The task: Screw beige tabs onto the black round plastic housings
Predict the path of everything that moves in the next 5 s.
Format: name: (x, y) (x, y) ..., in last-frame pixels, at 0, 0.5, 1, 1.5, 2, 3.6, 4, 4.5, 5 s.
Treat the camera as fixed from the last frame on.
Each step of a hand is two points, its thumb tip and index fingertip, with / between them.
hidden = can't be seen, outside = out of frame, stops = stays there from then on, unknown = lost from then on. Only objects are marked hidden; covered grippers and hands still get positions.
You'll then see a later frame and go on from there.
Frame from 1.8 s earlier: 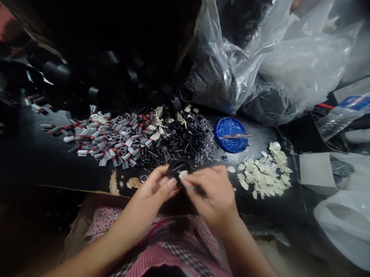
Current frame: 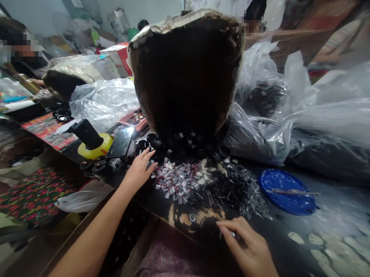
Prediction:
black round plastic housing: hidden (190, 208) (177, 192) (186, 195) (185, 191) hidden hidden (231, 204) (231, 209)
small metal-tipped screwdriver: (236, 235) (212, 214) (202, 186) (213, 200) (203, 194) (330, 199) (331, 200) (307, 211) (276, 224)
grey insert with red tip: hidden hidden hidden hidden hidden hidden hidden (254, 203) (247, 212)
left hand: (159, 163)/(158, 155) (192, 221)/(190, 195) (176, 189)/(178, 185) (185, 193)/(187, 187) (186, 191)/(187, 185) unknown
right hand: (223, 228)/(217, 229) (198, 212)/(200, 212) (195, 185)/(200, 183) (202, 198)/(199, 196) (204, 195)/(204, 196) (317, 195)/(317, 197) (314, 195)/(315, 198) (262, 203)/(263, 208) (254, 215)/(254, 218)

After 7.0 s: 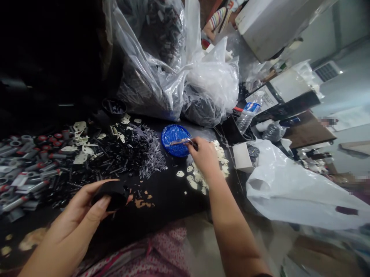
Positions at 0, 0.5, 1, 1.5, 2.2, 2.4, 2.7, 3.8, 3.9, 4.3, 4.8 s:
black round plastic housing: (111, 195) (114, 197) (105, 202) (105, 217) (68, 210) (72, 211) (67, 215) (83, 225) (86, 227) (78, 235) (83, 226)
small metal-tipped screwdriver: (194, 144) (181, 159) (152, 192) (145, 208) (122, 194) (122, 199) (133, 199) (118, 220) (120, 220) (119, 215) (113, 228)
grey insert with red tip: hidden (144, 179) (125, 192) (122, 210) hidden hidden hidden hidden hidden hidden hidden
right hand: (189, 144)/(189, 145) (149, 174)/(150, 178) (131, 194)/(130, 195) (120, 228)/(120, 209) (114, 198)/(118, 196) (111, 201)/(111, 202) (111, 206)/(108, 203) (100, 224)/(91, 219) (99, 225)/(93, 218) (90, 234)/(98, 232) (105, 226)/(94, 224)

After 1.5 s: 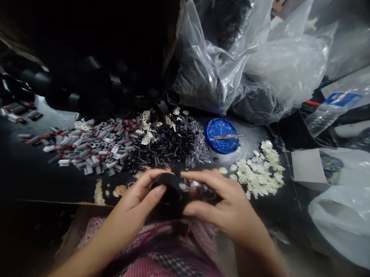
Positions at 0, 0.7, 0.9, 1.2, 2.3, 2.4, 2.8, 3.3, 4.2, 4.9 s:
black round plastic housing: (167, 188) (142, 176) (144, 177) (143, 178) (153, 189) (155, 191) (152, 195) (153, 190) hidden (160, 178)
small metal-tipped screwdriver: (202, 190) (172, 174) (175, 178) (187, 180) (182, 193) (184, 194) (184, 189) (178, 198) (206, 171) (193, 179)
left hand: (164, 183)/(171, 178) (139, 173)/(146, 166) (143, 172)/(148, 166) (142, 174)/(148, 170) (152, 183)/(158, 177) (153, 184)/(159, 178) (151, 189)/(158, 183) (152, 181)/(157, 176) unknown
right hand: (183, 200)/(180, 185) (166, 176)/(169, 175) (168, 177)/(167, 178) (169, 181)/(167, 178) (167, 192)/(163, 186) (167, 193)/(165, 186) (162, 197)/(169, 197) (170, 195)/(164, 190) (197, 177)/(193, 176) (186, 176)/(185, 179)

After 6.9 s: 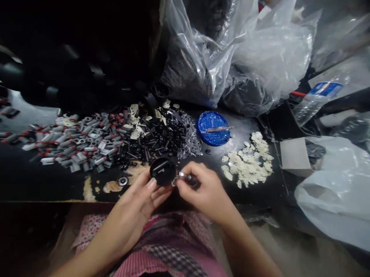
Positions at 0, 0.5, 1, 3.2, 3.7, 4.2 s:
small metal-tipped screwdriver: (190, 179) (175, 189) (173, 195) hidden hidden (177, 198)
beige tab: (175, 182) (164, 177) (161, 179) hidden hidden hidden
left hand: (156, 176)/(163, 168) (155, 175)/(155, 167) (161, 181)/(159, 175) unknown
right hand: (180, 180)/(181, 182) (172, 183)/(167, 184) (170, 184)/(164, 186) unknown

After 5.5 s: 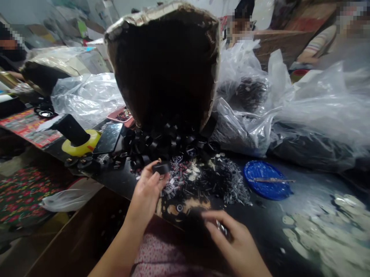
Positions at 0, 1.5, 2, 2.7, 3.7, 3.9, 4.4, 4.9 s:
black round plastic housing: (161, 168) (163, 188) (172, 187) hidden (199, 202) (211, 202) (222, 203) (218, 230)
small metal-tipped screwdriver: (223, 229) (190, 176) (209, 190) (289, 190) (301, 190) (292, 194) (262, 209) (250, 229)
grey insert with red tip: hidden hidden hidden hidden hidden (261, 192) (236, 202) hidden
left hand: (160, 171)/(162, 163) (164, 186)/(165, 180) (172, 186)/(174, 183) unknown
right hand: (206, 222)/(200, 217) (186, 178)/(187, 175) (196, 189)/(197, 190) (267, 187)/(268, 189) (286, 186)/(288, 188) (269, 191)/(271, 197) (241, 204)/(241, 206) (229, 227)/(228, 230)

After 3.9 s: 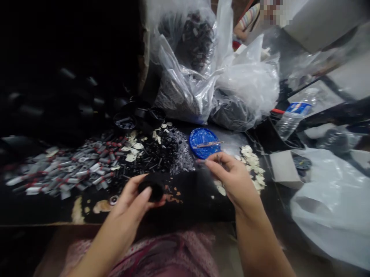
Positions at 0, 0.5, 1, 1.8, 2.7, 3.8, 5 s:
black round plastic housing: (151, 189) (163, 187) (157, 220) (132, 191) (141, 213) (135, 201) (145, 188)
small metal-tipped screwdriver: (222, 158) (200, 182) (188, 206) (160, 194) (169, 202) (164, 206) (179, 192)
grey insert with red tip: (201, 162) (177, 182) hidden hidden hidden hidden hidden
left hand: (150, 185)/(150, 178) (160, 187)/(163, 178) (154, 216)/(158, 207) (131, 188)/(135, 182) (139, 205)/(147, 195) (132, 194)/(138, 189) (145, 185)/(150, 180)
right hand: (206, 160)/(208, 165) (181, 183)/(181, 184) (168, 214)/(167, 215) (154, 192)/(150, 189) (145, 217)/(154, 208) (159, 215)/(149, 205) (166, 190)/(165, 192)

